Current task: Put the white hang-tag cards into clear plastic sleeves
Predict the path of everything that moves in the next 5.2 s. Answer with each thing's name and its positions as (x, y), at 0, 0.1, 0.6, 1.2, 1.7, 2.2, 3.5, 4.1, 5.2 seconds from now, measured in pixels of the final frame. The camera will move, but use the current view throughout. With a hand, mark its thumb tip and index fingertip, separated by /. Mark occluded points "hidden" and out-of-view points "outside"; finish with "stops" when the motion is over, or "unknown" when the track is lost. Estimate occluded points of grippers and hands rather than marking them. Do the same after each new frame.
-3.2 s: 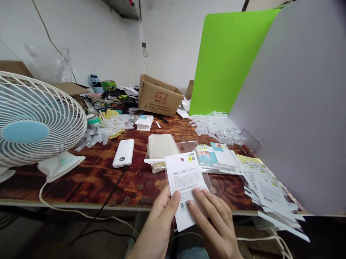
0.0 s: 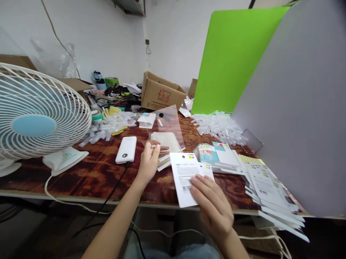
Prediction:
white hang-tag card: (186, 179) (183, 181) (183, 188) (190, 183) (200, 182) (278, 177) (277, 191) (277, 191) hidden
clear plastic sleeve: (167, 129) (167, 130) (172, 167) (189, 185) (200, 187) (278, 179) (278, 193) (278, 193) hidden
white hang-tag card: (205, 173) (205, 173) (205, 173) (205, 173) (205, 173) (205, 173) hidden (193, 192) (275, 195)
clear plastic sleeve: hidden hidden hidden hidden hidden (167, 147) (186, 172) (192, 182) (275, 197)
left hand: (160, 144)/(158, 146) (163, 146)/(161, 147) (176, 180)/(178, 168) (182, 208)/(185, 193) (188, 207)/(191, 193) (156, 152)/(151, 150) (170, 166)/(177, 163) (178, 193)/(181, 185) (153, 148)/(148, 149)
right hand: (201, 199)/(190, 191) (195, 201)/(185, 193) (199, 210)/(189, 191) (188, 217)/(196, 184) (201, 212)/(203, 194) (281, 196)/(282, 195) unknown

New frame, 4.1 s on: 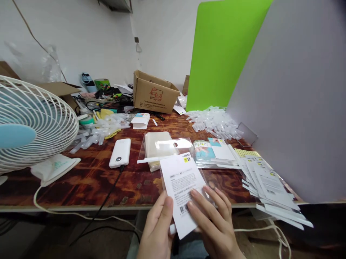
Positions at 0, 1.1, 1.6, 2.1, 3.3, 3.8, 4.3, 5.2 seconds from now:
white hang-tag card: (185, 193) (271, 186) (259, 180) (259, 180) (259, 180) (259, 180) hidden hidden
clear plastic sleeve: (183, 183) (271, 189) (259, 182) (259, 182) (259, 182) (259, 182) hidden hidden
white hang-tag card: hidden (191, 180) (189, 179) (201, 186) (184, 191) (206, 186) (259, 178) (259, 178)
clear plastic sleeve: hidden (158, 147) (148, 147) (151, 161) (180, 184) (206, 188) (259, 180) (259, 180)
white hang-tag card: hidden hidden hidden hidden hidden (183, 181) (183, 181) (184, 202)
clear plastic sleeve: hidden hidden hidden hidden hidden hidden (160, 146) (169, 161)
left hand: (171, 194)/(176, 185) (147, 149)/(142, 150) (142, 145)/(141, 146) (148, 158)/(153, 152) (171, 191)/(179, 181) (191, 204)/(209, 195) (151, 150)/(146, 152) (162, 163)/(168, 156)
right hand: (199, 225)/(187, 206) (267, 192)/(265, 186) (198, 199)/(188, 189) (215, 210)/(205, 195) (192, 221)/(182, 208) (219, 218)/(211, 207) (236, 202)/(239, 183) (193, 230)/(185, 230)

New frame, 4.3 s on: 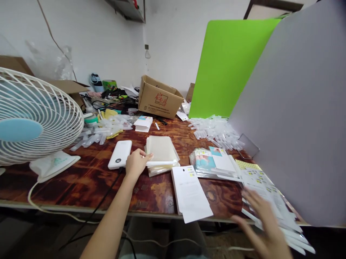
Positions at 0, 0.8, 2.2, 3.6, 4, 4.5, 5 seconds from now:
white hang-tag card: (194, 197) (183, 214) (265, 197) (258, 194) stops
clear plastic sleeve: (161, 151) (170, 169) (265, 200) (259, 196) stops
white hang-tag card: hidden hidden (189, 189) (211, 226) (168, 211) (174, 206) (177, 212)
clear plastic sleeve: hidden hidden (161, 151) (144, 149) (142, 167) (150, 167) (159, 181)
left hand: (151, 154)/(145, 156) (162, 170)/(168, 162) (153, 154)/(147, 153) (140, 157)/(145, 154) (133, 171)/(140, 162) (144, 171)/(149, 162) (163, 186)/(159, 172)
right hand: (235, 217)/(239, 196) (190, 245)/(181, 244) (251, 202)/(255, 192) (204, 239)/(194, 219) (185, 246)/(173, 225) (189, 244)/(179, 219) (196, 254)/(186, 227)

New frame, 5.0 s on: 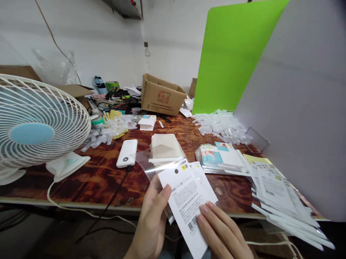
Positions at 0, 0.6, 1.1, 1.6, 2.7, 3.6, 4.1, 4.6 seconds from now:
white hang-tag card: (187, 206) (191, 186) (221, 188) (282, 190) (277, 189) (277, 189) (277, 189) hidden
clear plastic sleeve: (167, 176) (188, 188) (222, 192) (282, 192) (277, 191) (277, 191) (277, 191) hidden
white hang-tag card: hidden hidden (191, 179) (191, 179) (213, 194) (183, 188) (225, 183) (282, 190)
clear plastic sleeve: hidden hidden hidden (167, 148) hidden (179, 178) (224, 188) (282, 193)
left hand: (171, 182)/(166, 168) (179, 190)/(185, 183) (207, 200)/(219, 194) (156, 149)/(151, 149) unknown
right hand: (207, 247)/(196, 221) (197, 216)/(192, 206) (223, 222)/(227, 205) (260, 195)/(263, 181) (225, 221)/(218, 215) (200, 223)/(187, 213) (221, 216)/(228, 198) (258, 203)/(261, 187)

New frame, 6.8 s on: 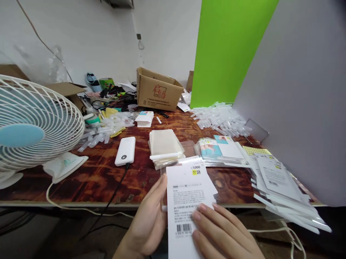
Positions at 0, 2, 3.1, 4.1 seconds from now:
white hang-tag card: (189, 210) hidden (285, 186) (285, 186)
clear plastic sleeve: (181, 181) hidden (286, 188) (286, 188)
white hang-tag card: hidden (196, 184) (181, 192) (183, 188)
clear plastic sleeve: hidden (165, 143) (170, 172) (179, 187)
left hand: (169, 174)/(180, 165) (158, 148)/(151, 151) (164, 165)/(168, 160) (170, 191)/(179, 187)

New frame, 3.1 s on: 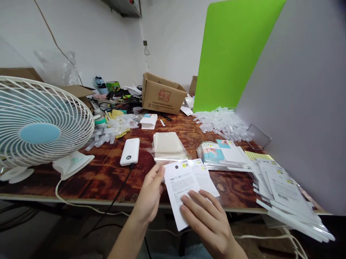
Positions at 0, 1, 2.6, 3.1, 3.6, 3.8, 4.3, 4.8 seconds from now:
white hang-tag card: (184, 193) (186, 189) (259, 179) stops
clear plastic sleeve: (174, 173) (183, 187) (259, 182) stops
white hang-tag card: (206, 180) (206, 180) (200, 184) (195, 192) (190, 203) (187, 208) (188, 203) (192, 192)
clear plastic sleeve: hidden hidden (135, 176) (155, 182) (174, 184) (183, 197) (179, 193) (190, 194)
left hand: (168, 165)/(171, 162) (174, 191)/(182, 188) (157, 178)/(148, 182) (165, 175)/(172, 177) (167, 178)/(174, 179) (178, 196)/(185, 194) (185, 207)/(194, 207) (187, 210)/(195, 214)
right hand: (193, 219)/(181, 209) (199, 214)/(184, 199) (200, 210)/(196, 193) unknown

